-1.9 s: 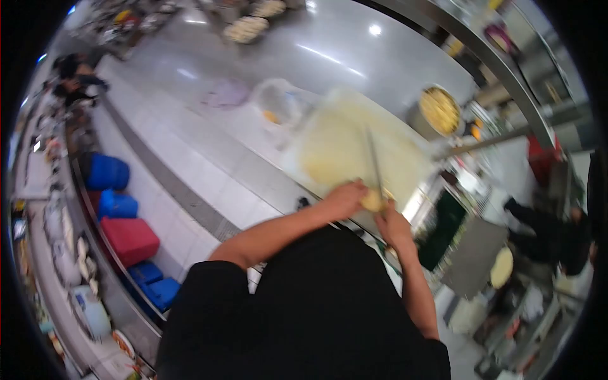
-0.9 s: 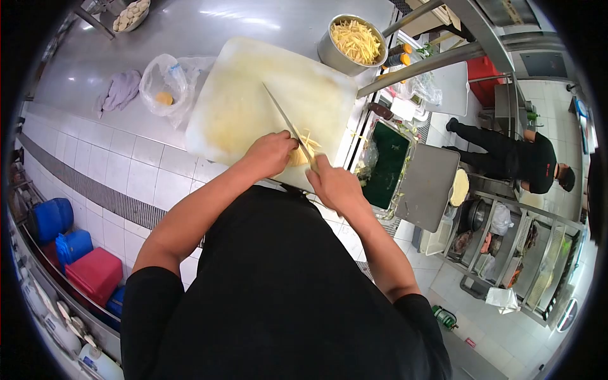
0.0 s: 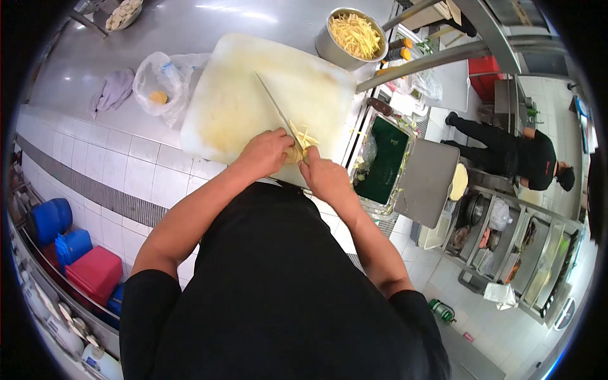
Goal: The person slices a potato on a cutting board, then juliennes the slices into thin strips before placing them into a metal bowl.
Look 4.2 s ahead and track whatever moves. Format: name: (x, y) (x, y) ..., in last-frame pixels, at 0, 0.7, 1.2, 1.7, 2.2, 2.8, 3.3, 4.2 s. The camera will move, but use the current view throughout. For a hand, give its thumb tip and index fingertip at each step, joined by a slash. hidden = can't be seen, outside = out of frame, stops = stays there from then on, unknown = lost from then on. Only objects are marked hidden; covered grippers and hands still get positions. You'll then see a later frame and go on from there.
kitchen knife with yellow handle: (282, 116) (286, 120) (287, 124) (287, 131) (278, 117) (276, 115) (283, 135) (280, 132)
right hand: (302, 170)/(314, 165) (304, 171)/(317, 166) (307, 173)/(318, 167) (304, 182)/(316, 177) (296, 171)/(308, 166) (294, 165)/(304, 159) (303, 186)/(314, 181) (298, 184)/(310, 177)

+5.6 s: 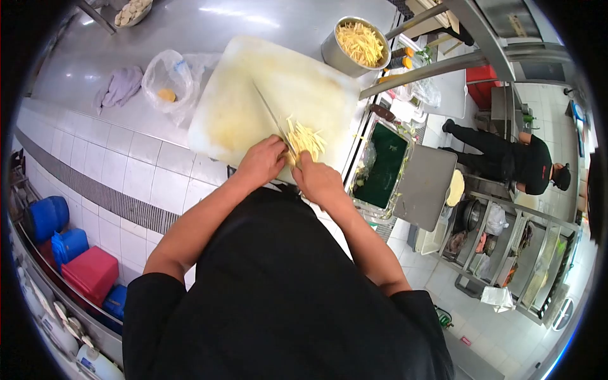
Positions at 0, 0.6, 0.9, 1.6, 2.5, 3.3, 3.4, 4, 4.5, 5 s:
kitchen knife with yellow handle: (277, 124) (274, 121) (281, 132) (279, 133) (277, 129) (272, 122) (272, 126) (269, 122) (275, 112) (314, 121)
left hand: (283, 162)/(286, 153) (282, 161)/(282, 154) (280, 158)/(282, 151) (278, 158)/(280, 151) (278, 157)/(279, 152) (277, 156)/(278, 153) (276, 158)/(276, 155) (274, 158)/(274, 156) (274, 158)/(275, 154) (296, 176)/(293, 169)
right hand: (295, 170)/(306, 164) (290, 171)/(302, 166) (297, 179)/(308, 173) (294, 181)/(306, 174) (293, 179)/(304, 174) (288, 168)/(299, 162) (286, 175)/(298, 170) (282, 171)/(294, 166) (291, 159)/(301, 149) (317, 168)/(326, 162)

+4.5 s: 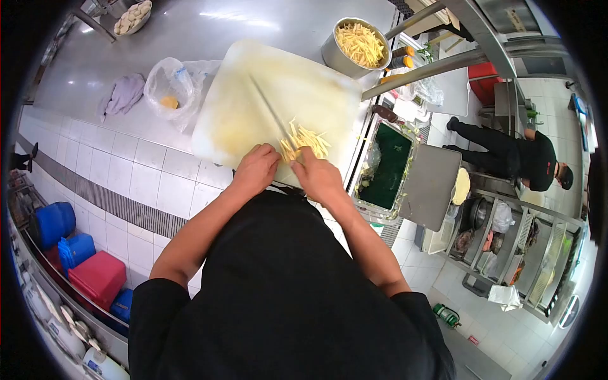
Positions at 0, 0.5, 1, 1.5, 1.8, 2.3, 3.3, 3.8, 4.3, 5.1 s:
kitchen knife with yellow handle: (276, 117) (316, 124) (314, 121) (302, 146) (357, 174) (313, 155) (335, 175) (312, 171) (327, 125) (352, 164)
bunch of potato slices and thin strips: (305, 143) (303, 145) (302, 144) (308, 136) (307, 144) (294, 152) (303, 155) (306, 154) (326, 97) (368, 45)
left hand: (277, 162)/(278, 158) (300, 179)/(297, 172) (299, 177)/(298, 168) (321, 172)/(321, 149) (301, 138)/(292, 112) (280, 156)/(267, 123) (306, 171)/(311, 133) (322, 162)/(310, 131) (345, 102)/(338, 79) (327, 43)/(322, 43)
right hand: (294, 163)/(304, 153) (321, 171)/(329, 165) (322, 172)/(331, 165) (325, 193)/(337, 179) (367, 225)/(376, 206) (334, 204)/(336, 186) (340, 218)/(335, 215) (314, 211)/(310, 209) (326, 161)/(323, 160) (356, 207)/(351, 203)

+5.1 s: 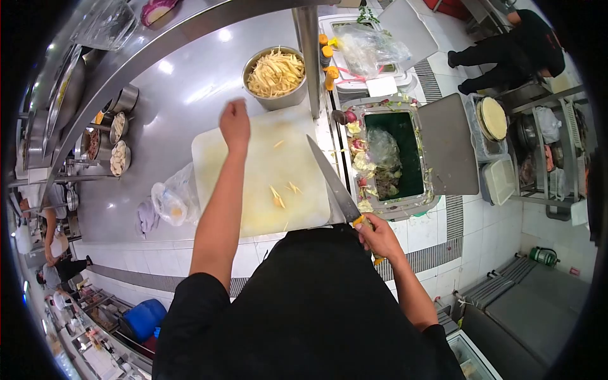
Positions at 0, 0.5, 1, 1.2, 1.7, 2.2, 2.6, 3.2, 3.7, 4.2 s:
kitchen knife with yellow handle: (334, 185) (314, 197) (294, 191) (286, 122) (307, 150) (371, 190) (396, 185) (353, 181) (257, 163) (249, 163)
small peeled potato piece: (176, 211) (176, 211) (176, 211) (176, 211) (176, 211) (176, 211) (176, 211) (176, 211) (204, 208) (245, 203)
left hand: (242, 101)/(243, 101) (272, 199)/(276, 184) (273, 176)/(271, 166) (259, 114)/(247, 93) (258, 188)/(255, 178) (286, 78)/(282, 61) (264, 69)/(262, 57) (281, 118)/(274, 107) (188, 207)/(176, 208) (253, 213)/(247, 193)
right hand: (356, 224)/(353, 221) (342, 225)/(342, 227) (320, 221)/(320, 224) (308, 160)/(308, 159) (330, 196)/(325, 174) (373, 248)/(381, 228) (394, 241)/(403, 221) (371, 237)/(376, 218) (298, 194)/(289, 174) (249, 189)/(246, 176)

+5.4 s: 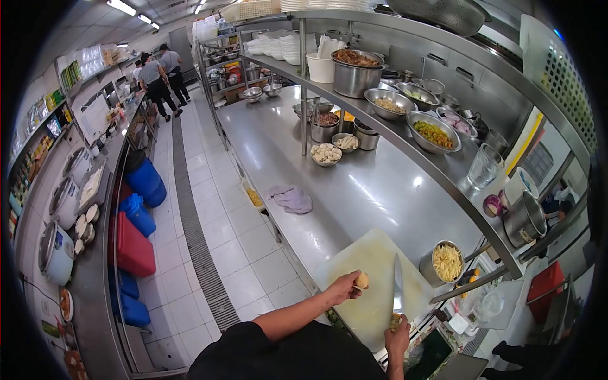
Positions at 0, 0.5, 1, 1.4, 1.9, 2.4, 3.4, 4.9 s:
kitchen knife with yellow handle: (398, 288) (346, 318) (421, 321) (398, 321) (399, 319) (391, 339) (390, 330) (384, 340)
small peeled potato piece: (362, 280) (353, 256) (363, 263) (370, 282) (379, 301) (378, 270) (383, 313) (379, 314)
left hand: (360, 271)/(365, 279) (356, 255)/(354, 249) (366, 259)/(368, 256) (375, 291)/(375, 279) (370, 309)/(377, 293) (380, 276)/(379, 263) (376, 318)/(383, 307) (379, 313)/(385, 309)
right hand: (390, 331)/(402, 317) (360, 345)/(365, 333) (400, 355)/(406, 351) (387, 351)/(398, 345) (385, 353)/(395, 347) (381, 368)/(383, 368) (378, 358)/(386, 357) (378, 373)/(385, 371)

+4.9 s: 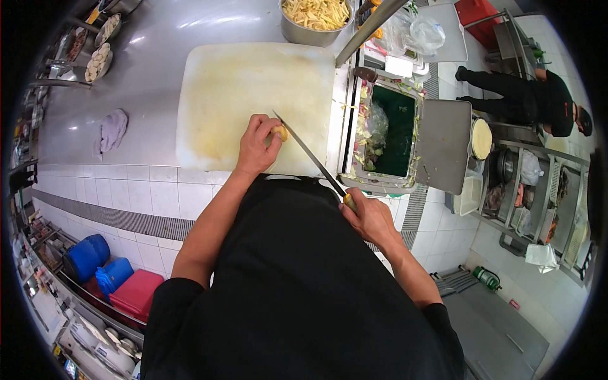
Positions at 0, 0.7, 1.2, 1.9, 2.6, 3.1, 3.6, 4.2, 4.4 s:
kitchen knife with yellow handle: (313, 160) (281, 123) (292, 132) (273, 115) (274, 118) (294, 141) (273, 117) (287, 134) (273, 120)
right hand: (343, 206)/(350, 195) (308, 163)/(318, 158) (322, 177)/(332, 171) (299, 156)/(308, 151) (299, 161)/(308, 156) (323, 187)/(334, 179) (298, 157)/(308, 151) (315, 178)/(326, 173) (300, 164)/(309, 159)

